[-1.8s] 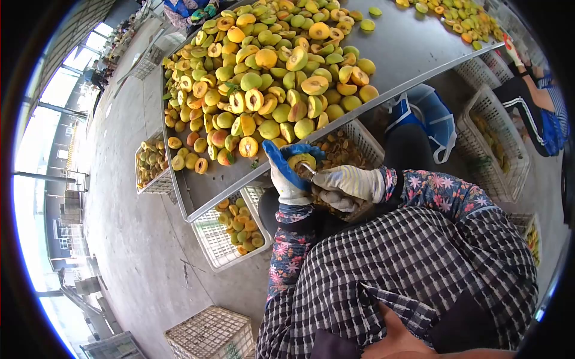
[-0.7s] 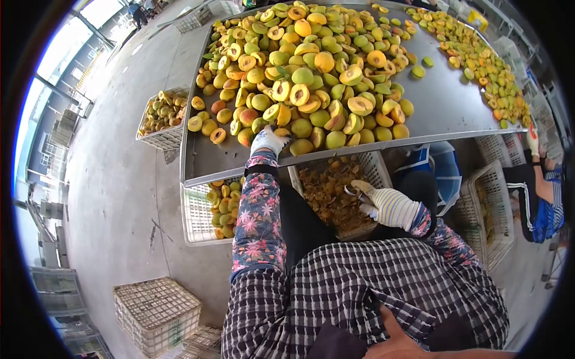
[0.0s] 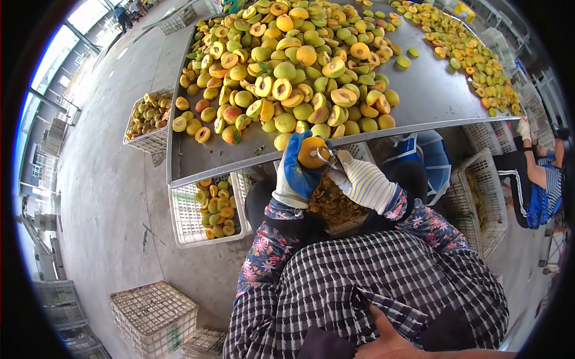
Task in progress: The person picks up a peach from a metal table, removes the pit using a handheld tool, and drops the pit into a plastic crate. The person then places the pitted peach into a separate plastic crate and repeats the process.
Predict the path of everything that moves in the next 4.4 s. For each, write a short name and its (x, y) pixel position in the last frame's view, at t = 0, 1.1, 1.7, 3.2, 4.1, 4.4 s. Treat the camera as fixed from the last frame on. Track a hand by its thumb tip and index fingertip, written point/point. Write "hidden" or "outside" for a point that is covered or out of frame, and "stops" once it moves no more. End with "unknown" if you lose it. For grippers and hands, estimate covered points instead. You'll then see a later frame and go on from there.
metal pitting tool: (326, 159) (325, 170) (323, 173) (319, 171) (347, 179) (336, 182)
orange peach half: (312, 152) (317, 161) (317, 162) (311, 164) hidden hidden
left hand: (292, 139)/(308, 134) (316, 151)/(314, 145) (304, 140)/(323, 149) (280, 143)/(314, 146) (206, 165)/(192, 161) (242, 136)/(230, 121)
right hand: (335, 175)/(339, 160) (332, 185)/(334, 165) (332, 187)/(332, 172) (324, 179)/(328, 190) (351, 191)/(350, 176) (342, 195)/(343, 181)

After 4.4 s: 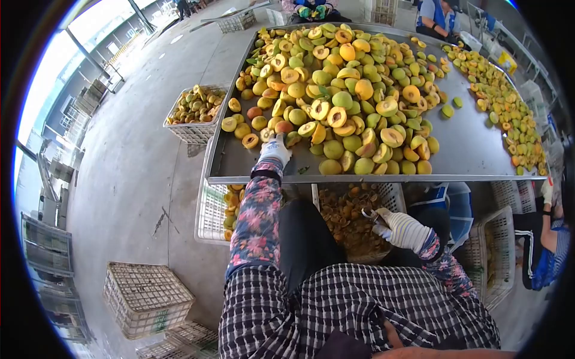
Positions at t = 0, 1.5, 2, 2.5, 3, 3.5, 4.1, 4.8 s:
metal pitting tool: (372, 215) (369, 200) (368, 203) (374, 208) (393, 217) (383, 214) (366, 187) (365, 199)
yellow-green peach half: (293, 138) (293, 138) (293, 138) (293, 138) (293, 138) (300, 138) (338, 176) (357, 190)
left hand: (289, 151)/(280, 135) (344, 166)/(367, 177) (346, 165)/(368, 178) (359, 169)/(370, 178) (276, 174)/(277, 173) (303, 148)/(292, 130) (315, 157)/(340, 158) (346, 167)/(363, 177)
right hand: (375, 228)/(378, 216) (370, 213)/(371, 205) (371, 210)/(366, 223) (376, 216)/(371, 224) (397, 229)/(400, 221) (384, 227)/(391, 217) (368, 206)/(371, 193) (366, 211)/(369, 201)

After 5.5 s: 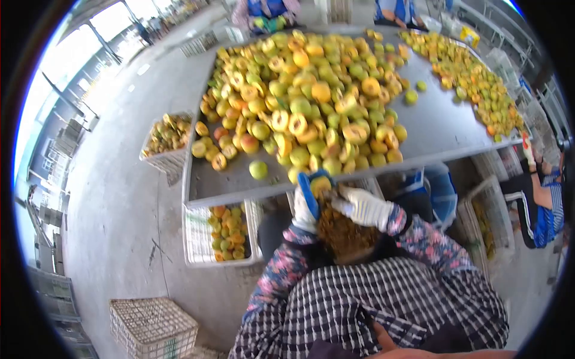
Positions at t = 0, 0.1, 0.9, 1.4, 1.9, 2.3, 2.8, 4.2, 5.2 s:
metal pitting tool: (333, 197) (332, 197) (331, 206) (336, 207) (342, 209) (355, 216) (356, 220) (330, 196) (329, 207)
yellow-green peach half: (321, 187) (321, 187) (324, 198) (332, 197) (338, 197) (321, 197) hidden hidden hidden
green peach half: (259, 170) (259, 170) (259, 170) (259, 170) (259, 170) (259, 170) (259, 170) (322, 193) (327, 196)
left hand: (302, 176)/(328, 179) (302, 174)/(325, 177) (321, 185)/(323, 180) (323, 170)/(340, 188) (328, 171)/(343, 185) (303, 174)/(320, 180) (247, 171)/(238, 164) (314, 179)/(326, 173) (310, 178)/(330, 186)
right hand: (335, 204)/(332, 193) (334, 205)/(334, 194) (331, 217)/(325, 218) (342, 208)/(341, 226) (344, 217)/(342, 226) (357, 226)/(360, 220) (364, 230)/(359, 211) (339, 208)/(345, 197) (335, 222)/(337, 210)

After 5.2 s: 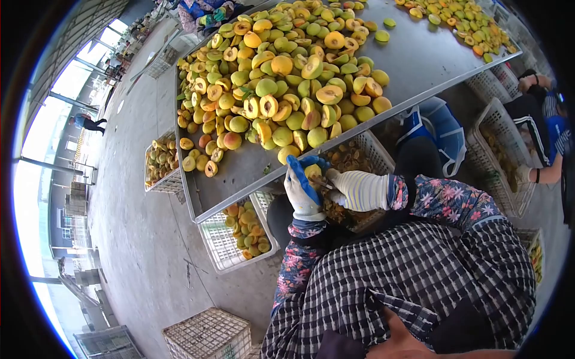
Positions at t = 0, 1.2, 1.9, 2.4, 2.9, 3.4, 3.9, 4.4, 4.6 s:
metal pitting tool: (322, 182) (328, 185) (332, 182) (353, 176) (343, 185) (340, 180) (322, 156) (324, 171) (327, 174)
green peach half: (313, 173) (321, 176) (324, 171) (255, 206) hidden hidden hidden hidden hidden
orange peach half: (262, 130) (262, 130) (262, 130) (262, 130) (262, 130) (263, 150) (309, 159) (312, 168) (316, 171)
left hand: (288, 161)/(315, 161) (308, 157)/(323, 163) (302, 151)/(322, 155) (242, 195)/(244, 190) (257, 140)/(252, 121) (263, 144)/(260, 139) (321, 161)/(304, 144) (320, 161)/(313, 154) (299, 156)/(312, 153)
right hand: (332, 196)/(331, 182) (329, 199)/(329, 198) (337, 198)/(336, 192) (359, 188)/(364, 175) (351, 198)/(356, 184) (346, 195)/(349, 182) (333, 172)/(331, 150) (332, 186)/(335, 169) (336, 187)/(338, 174)

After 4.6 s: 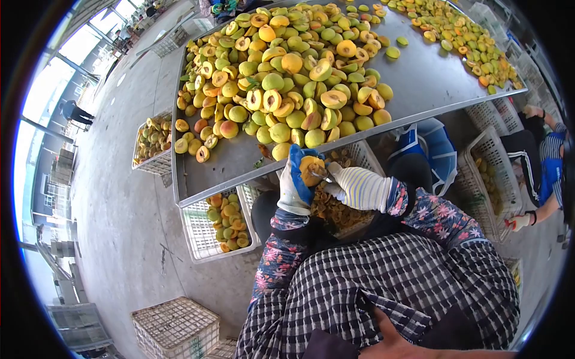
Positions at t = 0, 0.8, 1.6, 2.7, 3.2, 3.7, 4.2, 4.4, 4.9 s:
metal pitting tool: (322, 174) (319, 178) (318, 173) (324, 180) (339, 182) (351, 183) (334, 164) (321, 121) (332, 115)
orange peach half: (311, 170) (310, 168) (312, 167) (321, 170) (335, 175) (282, 197) (220, 235) hidden hidden
left hand: (296, 153)/(310, 151) (303, 156)/(302, 150) (284, 150)/(313, 150) (303, 146)/(323, 153) (319, 151)/(330, 158) (257, 176)/(278, 178) (193, 206)/(197, 203) (174, 163)/(174, 162) (206, 129)/(193, 129)
right hand: (329, 188)/(332, 176) (318, 190)/(318, 180) (321, 185)/(322, 182) (328, 182)/(328, 200) unknown

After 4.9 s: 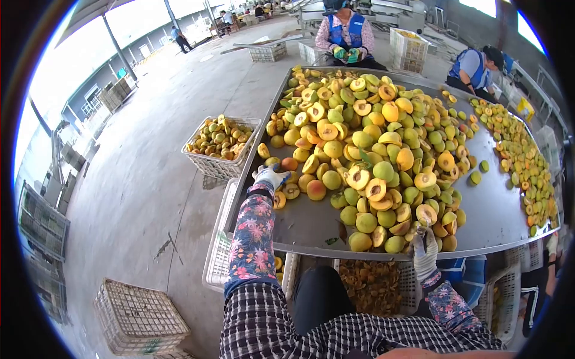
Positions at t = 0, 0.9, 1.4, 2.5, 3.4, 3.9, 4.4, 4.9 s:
metal pitting tool: (422, 232) (422, 234) (421, 233) (420, 233) (419, 241) (404, 259) (393, 261) (391, 266)
large orange peach half: hidden (367, 242) (367, 242) (367, 242) (360, 221) (384, 246) (384, 251) (376, 251)
left hand: (293, 175)/(276, 165) (354, 166)/(346, 163) (363, 171)/(348, 167) (378, 230)/(371, 217) (360, 217)/(366, 209) (398, 258)/(396, 235) (396, 264)/(392, 242) (382, 251)/(382, 241)
right hand: (416, 236)/(415, 231) (416, 240)/(418, 235) (416, 241)/(419, 232) (415, 240)/(416, 232) (416, 250)/(414, 240) (403, 274)/(413, 264) (395, 280)/(403, 265) (392, 280)/(396, 268)

